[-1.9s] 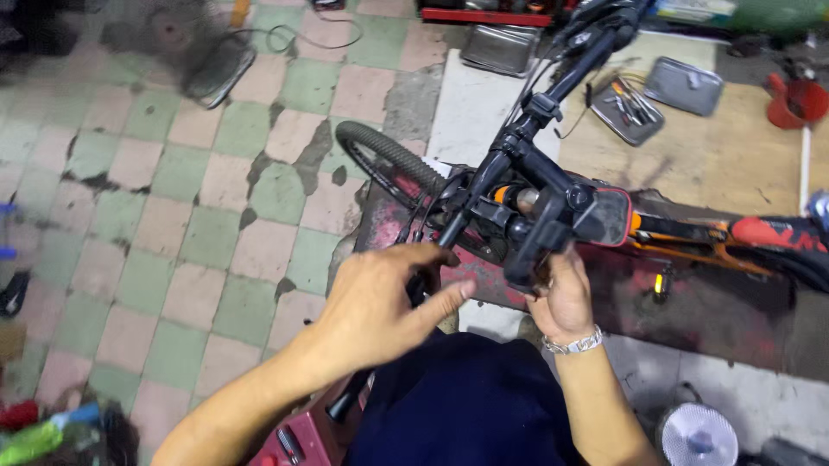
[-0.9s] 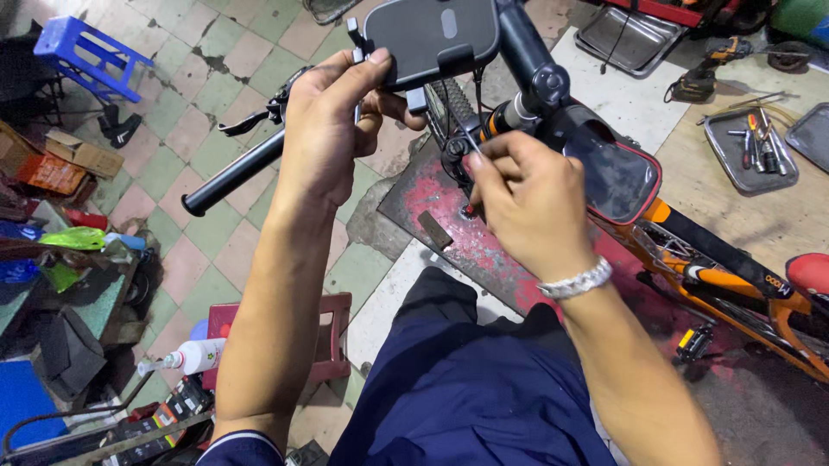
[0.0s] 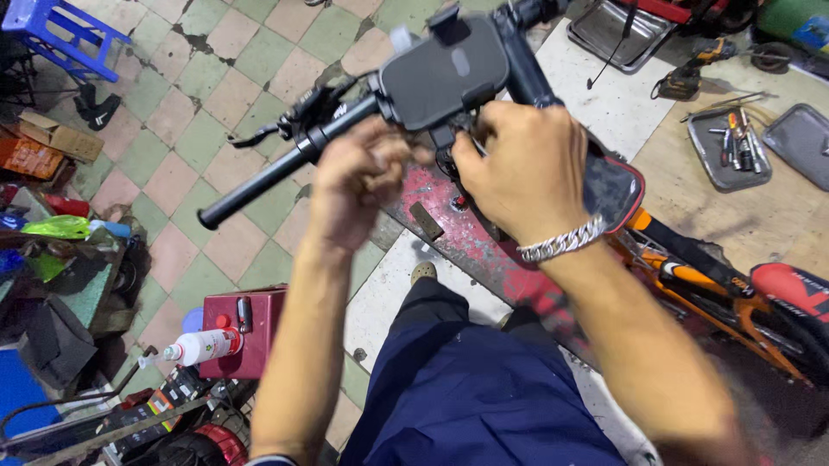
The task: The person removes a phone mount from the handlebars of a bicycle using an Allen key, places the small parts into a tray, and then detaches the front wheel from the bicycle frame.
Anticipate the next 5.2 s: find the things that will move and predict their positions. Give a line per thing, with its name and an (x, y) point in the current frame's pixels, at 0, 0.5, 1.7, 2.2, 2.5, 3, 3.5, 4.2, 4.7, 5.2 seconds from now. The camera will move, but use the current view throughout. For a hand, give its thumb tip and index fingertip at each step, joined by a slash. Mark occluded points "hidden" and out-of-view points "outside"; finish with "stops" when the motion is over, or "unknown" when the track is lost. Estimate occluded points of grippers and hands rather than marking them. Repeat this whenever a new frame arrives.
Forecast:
black phone mount: (443, 73) (472, 109) (474, 96) (474, 96) (474, 96) (474, 96) (474, 96) (467, 105) (469, 104) (474, 103)
silver Allen key: (488, 153) (496, 151) (524, 165) (521, 164) (526, 170) (518, 152) (531, 178) (511, 169) (511, 169) (512, 161)
left hand: (393, 154)/(411, 133) (469, 161)/(471, 168) (511, 194)/(523, 181) (523, 192)/(538, 188) (538, 193)/(550, 193) (537, 182)/(546, 190) (515, 208)/(517, 188) (470, 187)/(415, 35) (430, 161)/(432, 97) (416, 172)/(426, 121)
right hand: (459, 136)/(481, 143) (506, 163)/(489, 170) (547, 181)/(553, 150) (531, 191)/(520, 170) (538, 199)/(534, 167) (540, 174)/(539, 150) (554, 193)/(561, 186) (530, 181)/(540, 178) (527, 178)/(537, 173) (531, 169)/(541, 168)

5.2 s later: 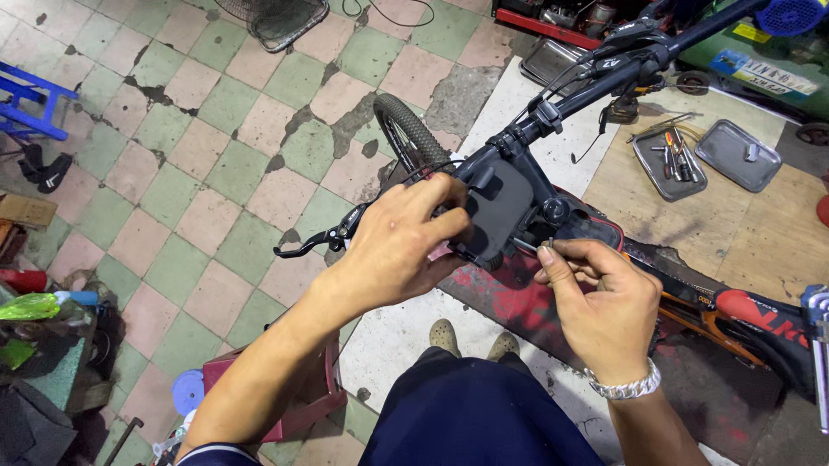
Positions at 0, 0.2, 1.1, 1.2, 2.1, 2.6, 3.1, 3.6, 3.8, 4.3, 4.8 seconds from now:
silver Allen key: (526, 245) (527, 244) (533, 243) (533, 243) (531, 242) (526, 247) (520, 252) (515, 257) (517, 260) (529, 262) (544, 255)
left hand: (451, 265)/(461, 229) (449, 245)/(467, 236) (473, 295)/(446, 196) (498, 291)/(435, 184) (466, 254)/(461, 237) (509, 268)/(430, 184) (496, 251)/(441, 193) (493, 261)/(451, 222) (501, 275)/(490, 252) (517, 263)/(527, 264) (537, 260)/(549, 256)
right hand: (544, 252)/(550, 248) (545, 247)/(549, 244) (545, 244)/(551, 240) (546, 244)/(552, 240) (539, 243)/(547, 238) (541, 241)/(545, 239) (544, 248)/(548, 243) (531, 271)/(537, 257) (541, 267)/(547, 242) (543, 268)/(553, 260) (558, 267)/(562, 248)

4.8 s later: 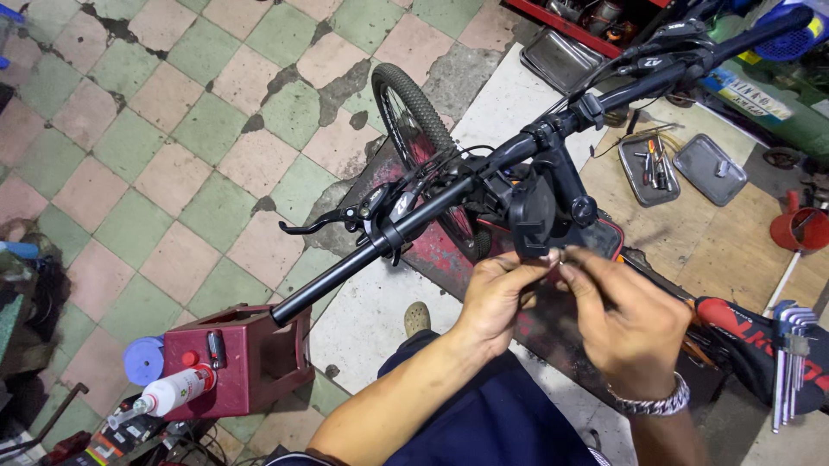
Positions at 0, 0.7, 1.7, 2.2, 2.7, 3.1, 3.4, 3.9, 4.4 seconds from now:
black phone mount: (531, 216) (536, 213) (536, 218) (535, 218) (535, 220) (538, 219) (538, 222) (545, 229) (530, 229)
silver Allen key: (557, 258) (572, 268) (562, 265) (563, 265) (559, 271) (564, 276) (558, 267) hidden hidden
left hand: (546, 261)/(558, 258) (549, 260)/(561, 252) (547, 258)/(559, 256) (549, 258)/(561, 253) (554, 257)/(557, 253) (552, 259)/(564, 252) (549, 259)/(564, 251) (538, 262)/(541, 258) (500, 252)/(501, 247)
right hand: (574, 272)/(578, 253) (589, 270)/(590, 250) (576, 275)/(574, 264) (571, 276)/(555, 291) (560, 286)/(565, 268) (599, 262)/(564, 298) (574, 265)/(551, 292) (563, 267)/(542, 276) (523, 272)/(517, 256)

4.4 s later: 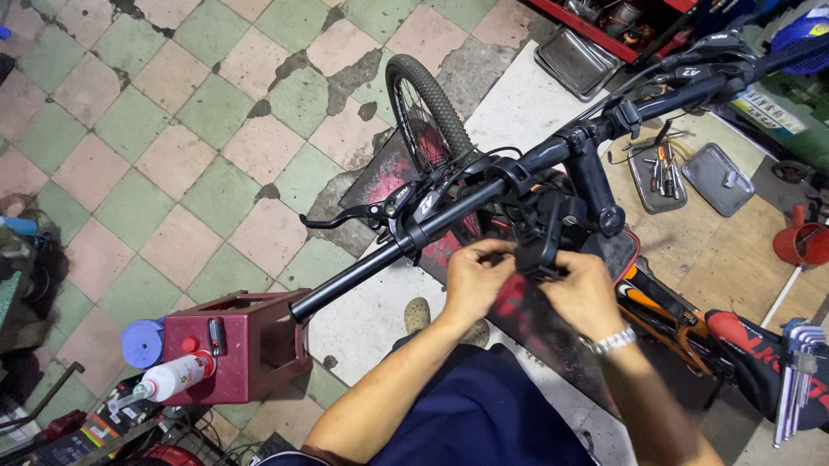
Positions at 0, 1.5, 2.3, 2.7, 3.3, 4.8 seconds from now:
black phone mount: (549, 236) (587, 103) outside (469, 50) (454, 56) (454, 56)
silver Allen key: hidden (592, 141) (465, 119) (444, 92) (444, 106) (454, 103)
left hand: (516, 256)/(517, 251) (514, 145)/(505, 92) (454, 71)/(439, 62) (441, 66)/(435, 77) (426, 70)/(425, 77) (445, 77)/(447, 87)
right hand: (538, 278)/(532, 261) (578, 142)/(602, 109) (463, 113)/(459, 109) (443, 109)/(454, 106) (438, 108)/(455, 96) (451, 112)/(475, 122)

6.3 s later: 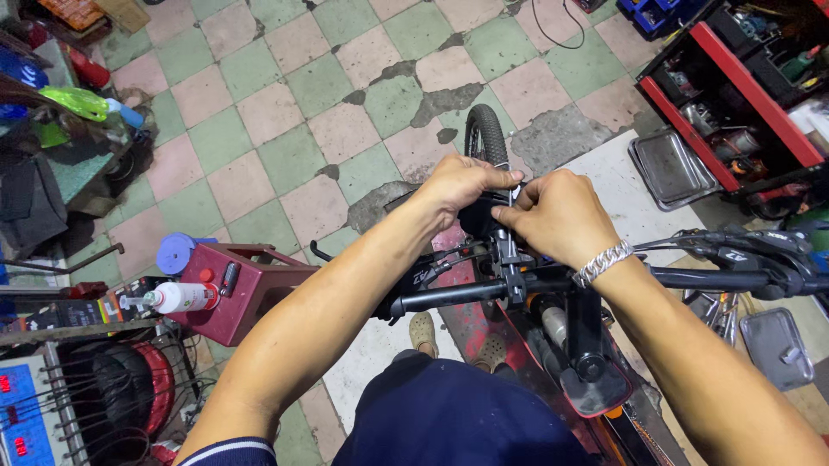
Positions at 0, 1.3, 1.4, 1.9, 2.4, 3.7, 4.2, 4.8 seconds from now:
black phone mount: (484, 215) (484, 215) (484, 215) (484, 215) (444, 267) (410, 252) (409, 260) (418, 259)
silver Allen key: (510, 207) (512, 269) (506, 282) (480, 293) (454, 303) (440, 304) (446, 316) (450, 311)
left hand: (517, 179)/(512, 185) (494, 223)/(493, 241) (490, 234)/(483, 251) (476, 252)/(449, 254) (456, 252)/(438, 240) (445, 264)/(465, 261) (454, 280)/(457, 277) (447, 274)/(454, 266)
right hand: (498, 215)/(527, 226) (410, 373)/(430, 369) (359, 364)/(380, 358) (416, 270)/(452, 262) (445, 272)/(461, 268) (440, 272)/(453, 283) (443, 265)/(456, 284) (438, 273)/(451, 283)

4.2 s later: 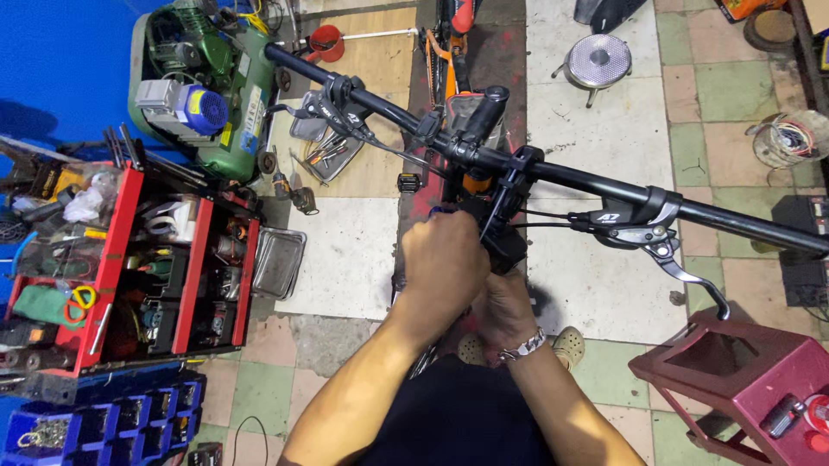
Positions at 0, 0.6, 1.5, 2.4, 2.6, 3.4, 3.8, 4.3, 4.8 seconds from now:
left hand: (468, 242)/(463, 244) (471, 249)/(461, 253) (475, 249)/(462, 250) (472, 248)/(461, 252) (470, 246)/(460, 249) (468, 248)/(460, 250) (470, 255)/(453, 257) (474, 258)/(461, 259) (469, 251)/(458, 253)

